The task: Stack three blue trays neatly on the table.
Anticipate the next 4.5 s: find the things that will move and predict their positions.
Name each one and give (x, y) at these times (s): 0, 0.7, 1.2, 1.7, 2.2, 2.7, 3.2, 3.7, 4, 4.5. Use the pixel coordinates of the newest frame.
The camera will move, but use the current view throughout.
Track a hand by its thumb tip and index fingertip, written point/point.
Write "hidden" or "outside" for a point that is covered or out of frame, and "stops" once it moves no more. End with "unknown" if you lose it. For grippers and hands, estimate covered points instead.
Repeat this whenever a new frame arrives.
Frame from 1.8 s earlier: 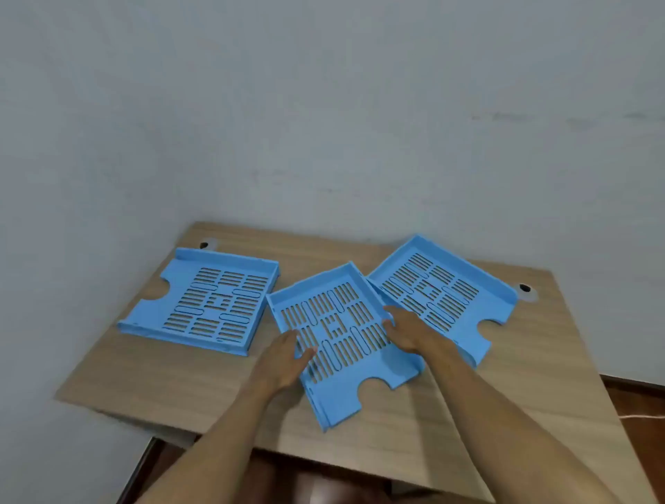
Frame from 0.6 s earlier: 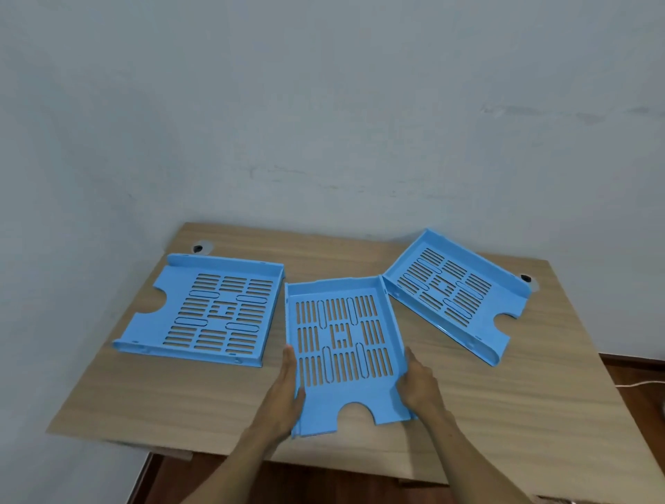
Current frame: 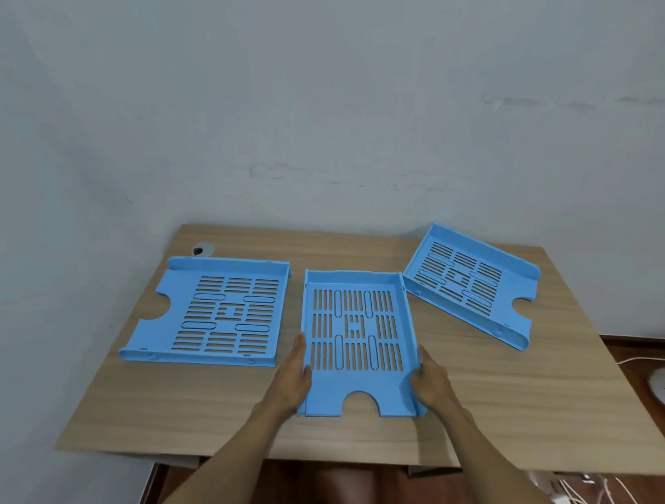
blue plastic slotted tray: (217, 311) (217, 311) (217, 311) (215, 308) (212, 316) (212, 334) (220, 330) (233, 296) (291, 301) (364, 337)
left hand: (307, 364)/(302, 331) (236, 358)/(234, 337) (191, 363)/(192, 336) (186, 349)/(192, 345) (231, 352)/(231, 355) (202, 329)/(204, 311) (166, 330)/(173, 309) (164, 299)/(172, 277) (227, 302)/(237, 288) (301, 346)/(300, 319)
right hand: (418, 368)/(408, 347) (349, 336)/(352, 313) (266, 326)/(267, 308) (266, 339)/(267, 327) (244, 337)/(244, 330) (260, 335)/(256, 322) (258, 337)/(263, 321) (278, 301)/(295, 271) (350, 314)/(356, 281) (427, 348)/(420, 308)

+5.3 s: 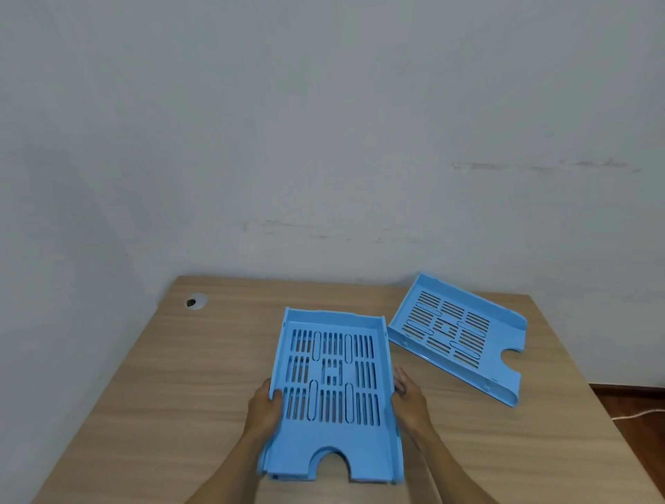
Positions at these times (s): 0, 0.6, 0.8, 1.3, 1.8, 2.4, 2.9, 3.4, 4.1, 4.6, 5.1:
blue plastic slotted tray: (331, 386) (337, 384) (339, 381) (335, 382) (323, 370) (321, 363) stops
blue plastic slotted tray: (455, 334) (455, 334) (455, 334) (455, 334) (455, 334) (455, 334) (455, 334) (455, 334) (454, 346) (458, 371) (458, 372)
left hand: (275, 391)/(284, 380) (281, 387)/(289, 377) (283, 383)/(291, 373) (280, 385)/(286, 371) (270, 369)/(277, 358) (275, 357)/(273, 346) (336, 313)/(326, 303) (445, 351)/(445, 341) (450, 371)/(442, 356) (431, 371)/(436, 354) (439, 373)/(439, 357)
right hand: (396, 401)/(395, 367) (396, 399)/(400, 366) (397, 400)/(404, 367) (391, 392)/(390, 373) (374, 375)/(368, 366) (368, 359)/(372, 355) (418, 317)/(422, 311) (485, 339)/(477, 341) (490, 354)/(477, 357) (520, 352)/(518, 331) (537, 385)/(527, 368)

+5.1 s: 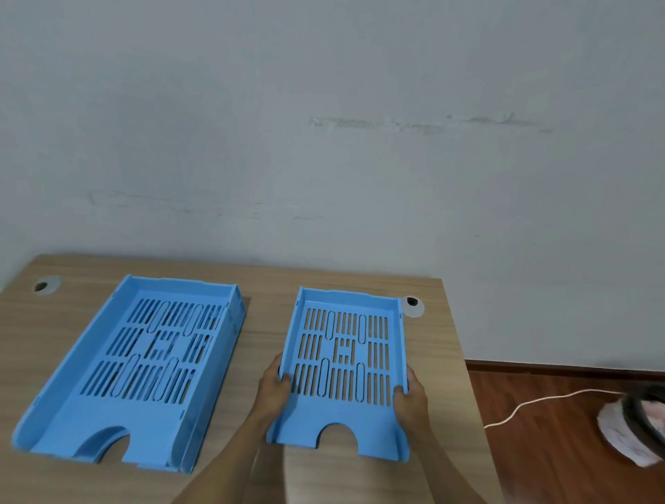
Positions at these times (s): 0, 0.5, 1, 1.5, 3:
blue plastic slotted tray: (342, 365) (312, 330) (188, 339) (139, 352) (149, 344)
left hand: (288, 375)/(295, 355) (241, 326)/(245, 318) (64, 331)/(91, 319) (8, 352)/(35, 358) (27, 348)/(70, 362)
right hand: (398, 390)/(394, 369) (375, 338)/(361, 345) (227, 359)/(210, 369) (161, 364)/(181, 354) (170, 350)/(175, 358)

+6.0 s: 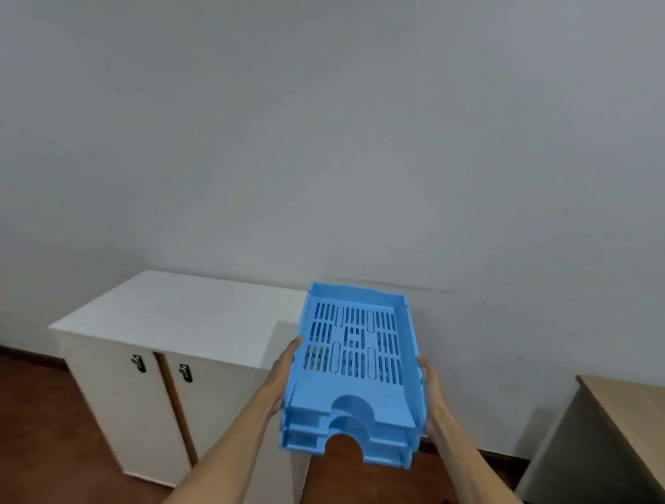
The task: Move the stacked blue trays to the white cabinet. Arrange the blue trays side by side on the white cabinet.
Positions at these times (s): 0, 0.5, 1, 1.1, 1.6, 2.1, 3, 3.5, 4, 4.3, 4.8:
blue plastic slotted tray: (350, 390) (275, 357) (261, 333) (261, 332) (268, 321) (273, 315) stops
blue plastic slotted tray: (352, 373) (276, 342) (261, 320) (262, 319) (270, 309) (274, 303) stops
blue plastic slotted tray: (353, 354) (275, 325) (260, 303) (260, 301) (268, 292) (271, 287) (268, 285) (226, 261) (149, 295) (138, 303) (141, 294)
left hand: (308, 339)/(320, 353) (226, 310)/(243, 323) (218, 291)/(233, 304) (217, 291)/(234, 304) (226, 275)/(241, 289) (230, 270)/(245, 285) (228, 273)/(234, 274) (179, 256)/(188, 256) (95, 283)/(103, 284) (87, 293)/(96, 290) (96, 283)/(103, 283)
right hand: (414, 357)/(402, 373) (317, 318)/(303, 336) (289, 295)/(284, 307) (291, 294)/(283, 304) (288, 285)/(280, 297) (290, 277)/(282, 291) (292, 284)/(292, 277) (247, 260)/(244, 255) (168, 293)/(177, 287) (152, 303)/(165, 293) (144, 293)/(166, 279)

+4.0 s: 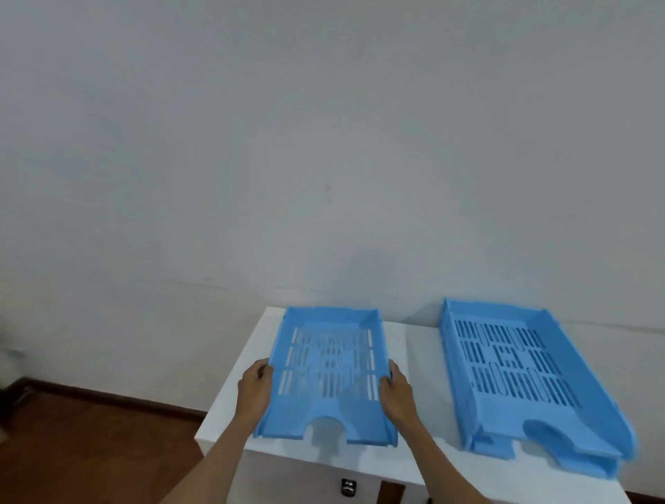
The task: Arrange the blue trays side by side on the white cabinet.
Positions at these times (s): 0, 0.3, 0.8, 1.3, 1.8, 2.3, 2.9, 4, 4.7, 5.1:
blue plastic slotted tray: (514, 374) (514, 374) (514, 374) (514, 374) (514, 374) (513, 372) (498, 363) (402, 355) (401, 371) (401, 371)
blue plastic slotted tray: (329, 369) (307, 379) (299, 358) (295, 353) stops
left hand: (269, 368)/(279, 367) (248, 377)/(257, 371) (244, 352)/(251, 350) (252, 333)/(253, 327) (391, 330)/(387, 324) (481, 376)/(475, 367) (454, 373)/(455, 357) (350, 362)/(345, 341) (351, 387)/(342, 365) (353, 392)/(342, 366)
right hand: (388, 379)/(385, 363) (356, 391)/(360, 369) (327, 370)/(348, 342) (344, 350)/(359, 330) (464, 335)/(468, 320) (606, 385)/(603, 369) (591, 392)/(577, 371) (469, 383)/(473, 361) (463, 404)/(472, 376) (457, 425)/(474, 389)

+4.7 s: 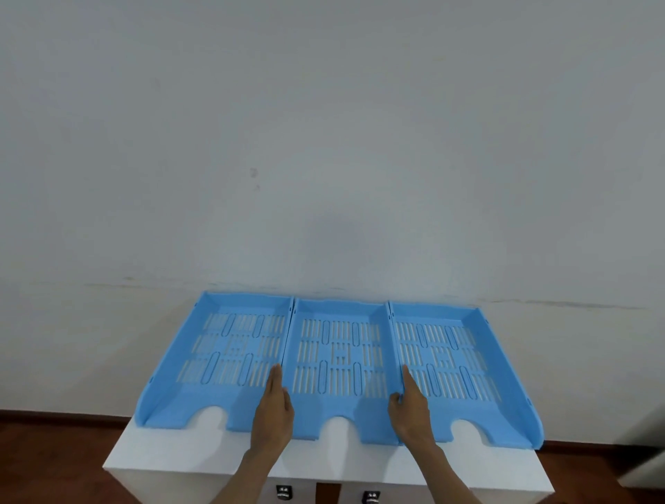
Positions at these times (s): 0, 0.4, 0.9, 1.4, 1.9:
left hand: (285, 389)/(276, 365) (287, 394)/(275, 367) (287, 394)/(283, 361) (292, 395)/(291, 361) (286, 390)/(285, 352)
right hand: (398, 394)/(407, 365) (392, 416)/(408, 378) (389, 402)/(400, 367) (388, 395)/(397, 360) (391, 394)/(401, 356)

